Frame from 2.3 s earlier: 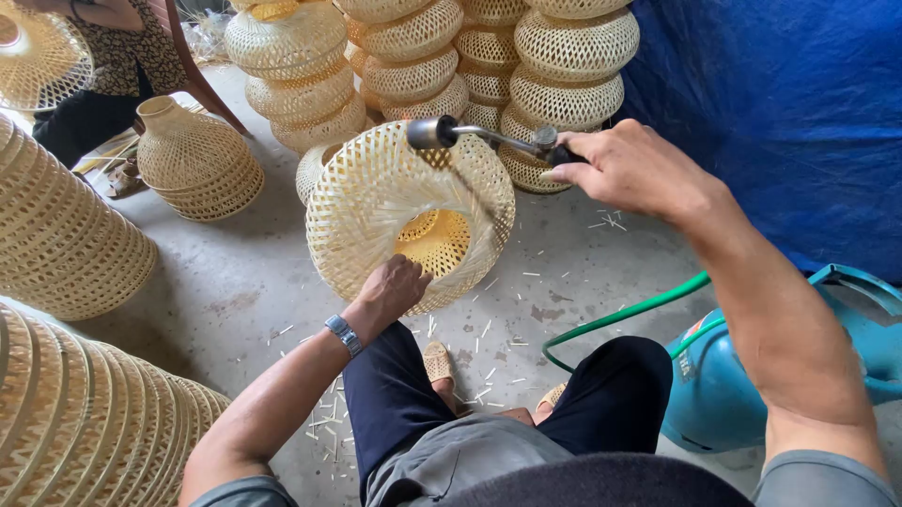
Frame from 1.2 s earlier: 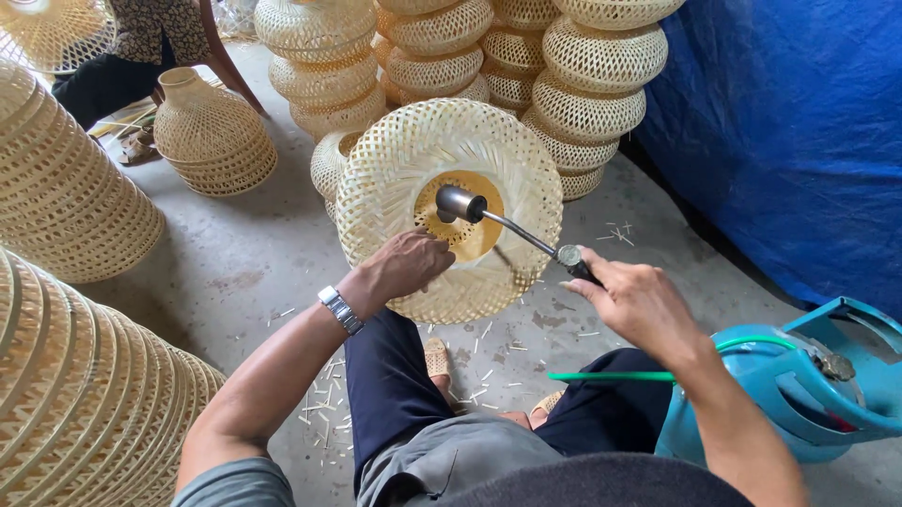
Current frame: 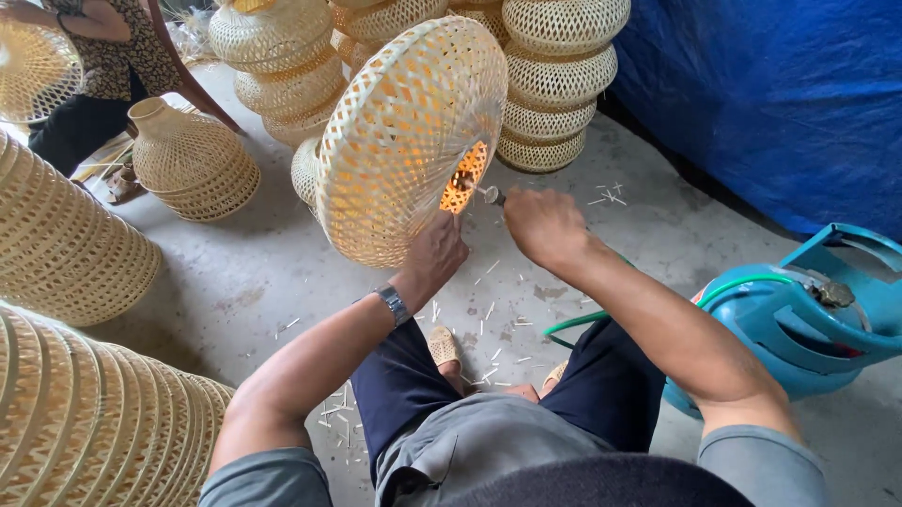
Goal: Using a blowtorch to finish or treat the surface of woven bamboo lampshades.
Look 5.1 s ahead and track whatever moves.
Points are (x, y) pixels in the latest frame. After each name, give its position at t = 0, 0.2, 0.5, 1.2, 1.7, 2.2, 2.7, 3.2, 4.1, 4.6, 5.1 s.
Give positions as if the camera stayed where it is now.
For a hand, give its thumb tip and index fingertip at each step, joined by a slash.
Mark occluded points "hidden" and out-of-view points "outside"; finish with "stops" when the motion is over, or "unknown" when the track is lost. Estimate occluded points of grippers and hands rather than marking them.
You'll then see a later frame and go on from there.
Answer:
round woven bamboo lampshade: (410, 141) (418, 139) (411, 137) (460, 139) (454, 146) (481, 147) (512, 152) (517, 179) (466, 221) (422, 179) (434, 155)
gas blowtorch with green hose: (482, 190) (488, 188) (482, 182) (511, 189) (513, 179) (492, 216) (495, 216) (499, 217) (520, 199) (513, 207) (504, 198)
left hand: (449, 248)/(438, 247) (439, 243)/(435, 229) (426, 240)/(423, 231) (442, 235)/(438, 233) (443, 240)/(441, 236) (436, 243)/(435, 237) (442, 252)/(444, 243) (446, 255)/(444, 251) (483, 280)/(491, 247) (484, 252)/(476, 249) (462, 263)/(454, 252)
right hand: (518, 211)/(522, 208) (507, 214)/(513, 190) (529, 208)/(523, 193) (547, 234)/(559, 201) (543, 221)/(558, 186) (525, 246)/(533, 224) (533, 254)/(546, 243) (536, 255)/(548, 241) (546, 242)/(560, 214) (558, 245)/(554, 214) (538, 220)/(541, 221)

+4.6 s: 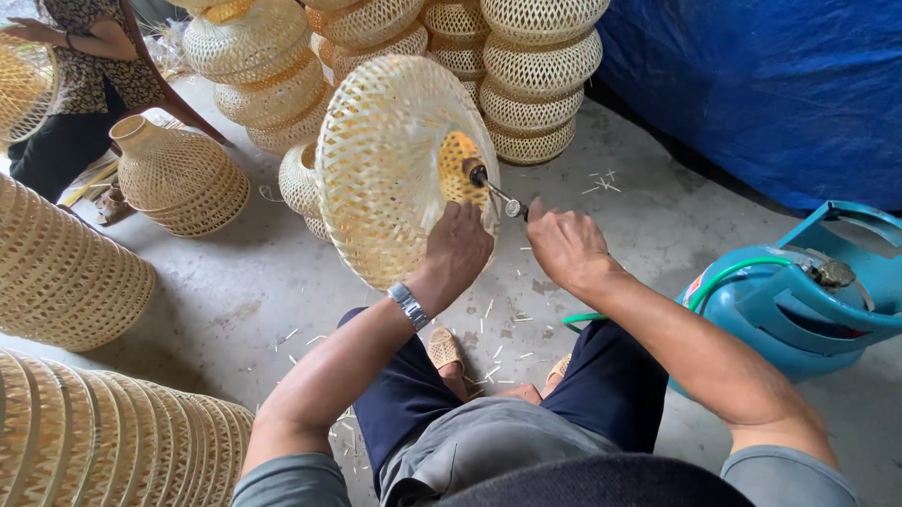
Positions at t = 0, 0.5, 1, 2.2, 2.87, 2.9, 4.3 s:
round woven bamboo lampshade: (404, 172) (414, 146) (411, 138) (431, 149) (455, 157) (460, 157) (398, 202)
gas blowtorch with green hose: (500, 194) (489, 185) (479, 185) (471, 219) (490, 237) (489, 238) (544, 225)
left hand: (474, 242)/(465, 240) (452, 255)/(443, 245) (429, 253)/(420, 248) (428, 250)/(443, 236) (437, 257)/(448, 247) (438, 258)/(452, 247) (354, 168)/(372, 156)
right hand: (548, 229)/(543, 198) (526, 206)/(529, 207) (515, 211)/(524, 205) (506, 241)/(515, 224) (524, 254)/(528, 246) (523, 255)/(530, 252) (585, 282)/(585, 265)

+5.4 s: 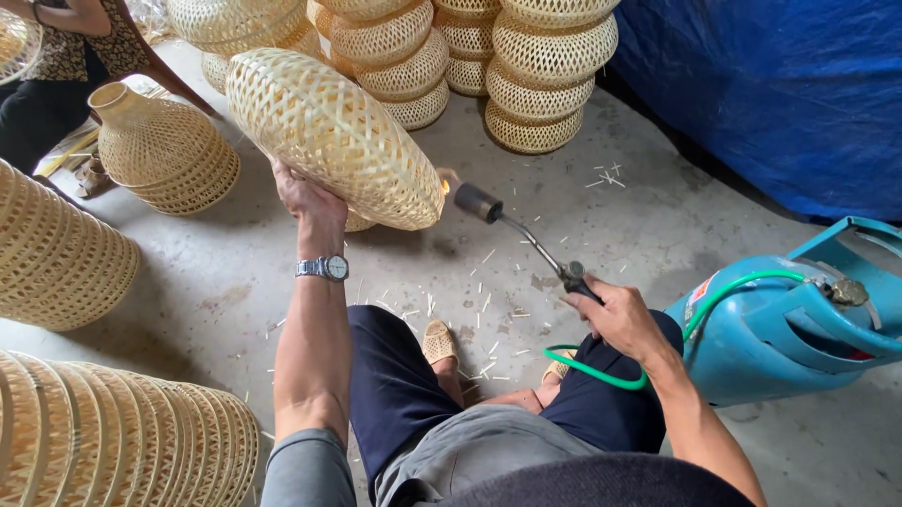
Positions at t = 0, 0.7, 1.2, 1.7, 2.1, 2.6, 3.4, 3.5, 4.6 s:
round woven bamboo lampshade: (335, 138) (319, 148) (314, 137) (319, 138) (324, 141) (308, 123) (317, 138) (306, 132) (298, 137)
gas blowtorch with green hose: (534, 244) (517, 252) (504, 258) (513, 250) (509, 259) (512, 256) (506, 256) (512, 243) (512, 243)
left hand: (273, 158)/(289, 129) (250, 163)/(271, 140) (254, 168)/(261, 143) (255, 171)/(277, 144) (263, 172)/(277, 143) (250, 169)/(271, 141) (243, 156)/(263, 133) (256, 161)/(267, 138) (250, 170)/(260, 147)
right hand: (571, 299)/(572, 287) (562, 314)/(560, 300) (551, 317)/(548, 299) (558, 315)/(553, 301) (558, 318)/(558, 297) (563, 316)/(560, 309) (559, 318)/(555, 303) (559, 312)/(558, 288) (557, 300)/(563, 272)

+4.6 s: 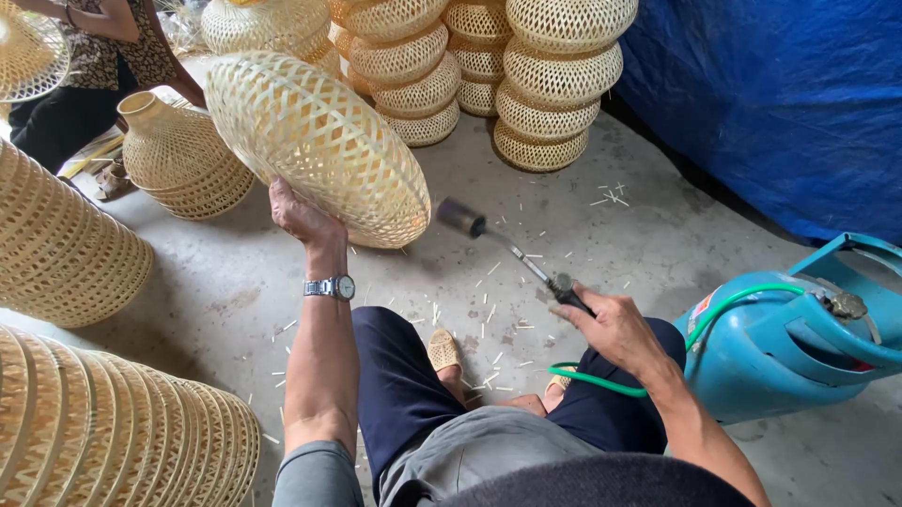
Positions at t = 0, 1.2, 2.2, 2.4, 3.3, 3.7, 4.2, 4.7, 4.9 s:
round woven bamboo lampshade: (318, 148) (309, 119) (281, 141) (288, 129) (332, 179) (340, 173) (322, 132) (310, 118) (329, 131)
left hand: (272, 177)/(283, 156) (263, 159)/(273, 140) (278, 165)/(279, 148) (260, 159)/(273, 139) (290, 170)/(307, 162) (290, 166)/(308, 167) (264, 168)/(286, 142) (253, 164)/(276, 141) (251, 152)/(282, 143)
right hand: (563, 311)/(569, 284) (564, 319)/(565, 310) (552, 321)/(554, 305) (554, 311)/(557, 290) (559, 309)/(559, 287) (557, 321)/(556, 300) (570, 316)/(570, 315) (559, 318)/(562, 304) (558, 324)/(559, 312)

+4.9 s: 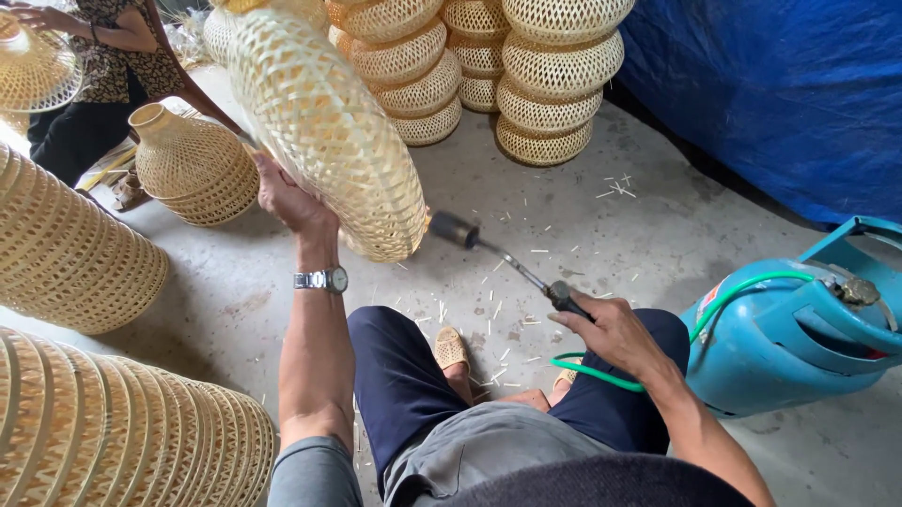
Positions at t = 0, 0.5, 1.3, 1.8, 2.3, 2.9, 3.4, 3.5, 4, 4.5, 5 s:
round woven bamboo lampshade: (327, 134) (302, 151) (315, 169) (327, 162) (314, 134) (322, 159) (325, 179) (325, 177) (321, 166) (324, 174) (314, 168)
gas blowtorch with green hose: (514, 263) (501, 259) (503, 259) (509, 261) (520, 260) (514, 261) (515, 253) (507, 267) (516, 247) (506, 251) (494, 258)
left hand: (251, 157)/(281, 148) (278, 178)/(278, 165) (269, 188)/(272, 171) (267, 180)/(281, 157) (246, 176)/(274, 145) (270, 186)/(278, 162) (274, 195)/(288, 178) (276, 194)/(291, 176) (267, 192)/(280, 170) (273, 202)/(285, 178) (286, 207)/(304, 187)
right hand: (561, 319)/(561, 307) (553, 320)/(555, 305) (555, 316)/(553, 296) (562, 318)/(563, 292) (560, 317)/(562, 315) (553, 322)/(552, 301) (555, 313)/(553, 304) (553, 322)/(555, 312) (556, 313)/(553, 292) (550, 311)/(549, 289) (546, 314)/(545, 297)

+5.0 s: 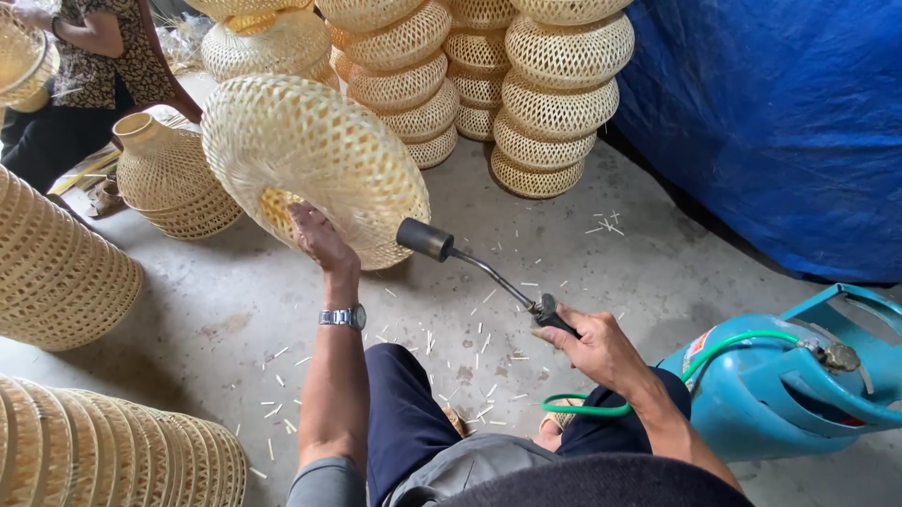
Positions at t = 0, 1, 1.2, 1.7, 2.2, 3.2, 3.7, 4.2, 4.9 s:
round woven bamboo lampshade: (316, 170) (321, 174) (328, 197) (342, 213) (356, 297) (314, 252) (315, 243) (357, 253) (340, 215)
gas blowtorch with green hose: (493, 273) (510, 267) (501, 270) (528, 246) (514, 260) (471, 270) (491, 236) (505, 247) (507, 253)
left hand: (284, 208)/(303, 188) (266, 203)/(280, 183) (278, 206)/(288, 190) (333, 225)/(319, 190) (397, 337)/(382, 305) (379, 322)/(358, 301) (377, 324)/(359, 301) (312, 228)/(334, 215) (290, 209)/(311, 200)
right hand: (542, 333)/(542, 316) (555, 331)/(554, 303) (551, 334)/(552, 317) (565, 317)/(567, 299) (557, 324)/(561, 308) (517, 320)/(521, 291) (531, 287)/(539, 259) (556, 306)/(563, 299) (552, 316)/(559, 292)

